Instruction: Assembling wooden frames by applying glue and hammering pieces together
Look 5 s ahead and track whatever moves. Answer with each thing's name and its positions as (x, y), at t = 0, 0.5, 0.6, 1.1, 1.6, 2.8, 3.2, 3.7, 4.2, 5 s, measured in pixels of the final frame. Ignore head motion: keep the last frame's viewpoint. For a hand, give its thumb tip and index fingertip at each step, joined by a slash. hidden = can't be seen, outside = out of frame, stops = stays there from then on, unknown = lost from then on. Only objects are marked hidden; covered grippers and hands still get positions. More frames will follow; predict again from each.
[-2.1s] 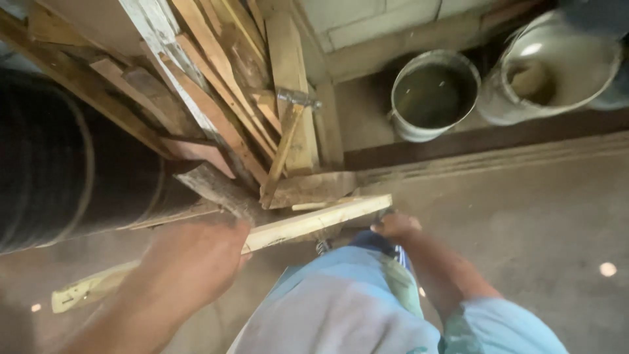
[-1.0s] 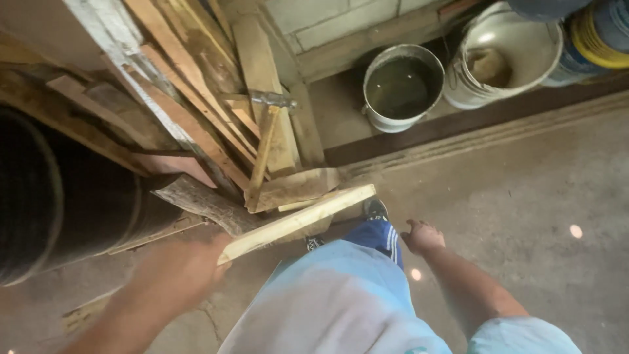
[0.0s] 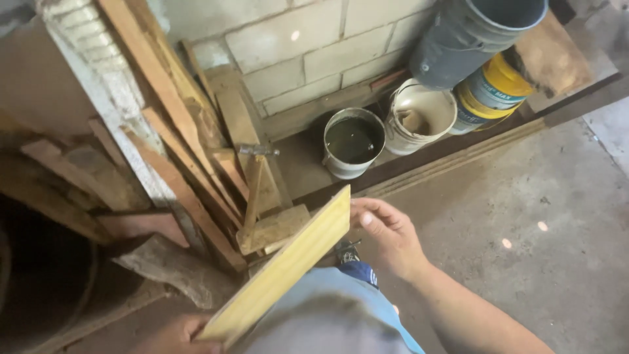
pale yellow wooden plank: (280, 272) (278, 257) (283, 255) (310, 231) (310, 247) (252, 277) (226, 285) (212, 281) (237, 265) (310, 226)
left hand: (225, 345)/(237, 329) (224, 317)/(211, 296) (227, 309)/(217, 291) (244, 287)/(239, 264) (246, 321)/(250, 296) (270, 283)/(263, 266) (281, 268)/(268, 262) (291, 251)/(285, 247) (310, 233)/(309, 234) (317, 237)/(320, 230)
right hand: (363, 216)/(350, 205) (370, 241)/(370, 239) (368, 240)/(367, 239) (366, 223)/(366, 222) (314, 258)/(298, 237) (365, 251)/(364, 243) (372, 242)/(371, 238) (369, 241)/(369, 227) (359, 223)/(355, 204) (318, 278)/(305, 227)

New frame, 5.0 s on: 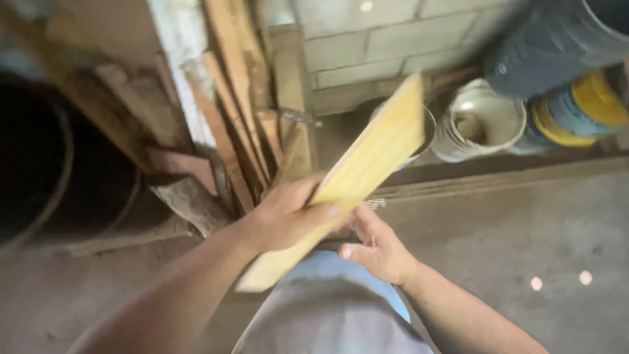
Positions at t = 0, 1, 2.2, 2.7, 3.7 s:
pale yellow wooden plank: (339, 193) (328, 272) (303, 281) stops
ball-peen hammer with wooden handle: (291, 152) (284, 162) (260, 216) (261, 217) (259, 206)
left hand: (343, 204)/(347, 200) (268, 210)/(260, 184) (204, 237)/(217, 226) (206, 236)/(218, 231) (203, 226)/(217, 216)
right hand: (332, 250)/(331, 198) (330, 310)/(341, 299) (296, 301)/(304, 306) (296, 298)/(304, 305) (291, 299)/(298, 304)

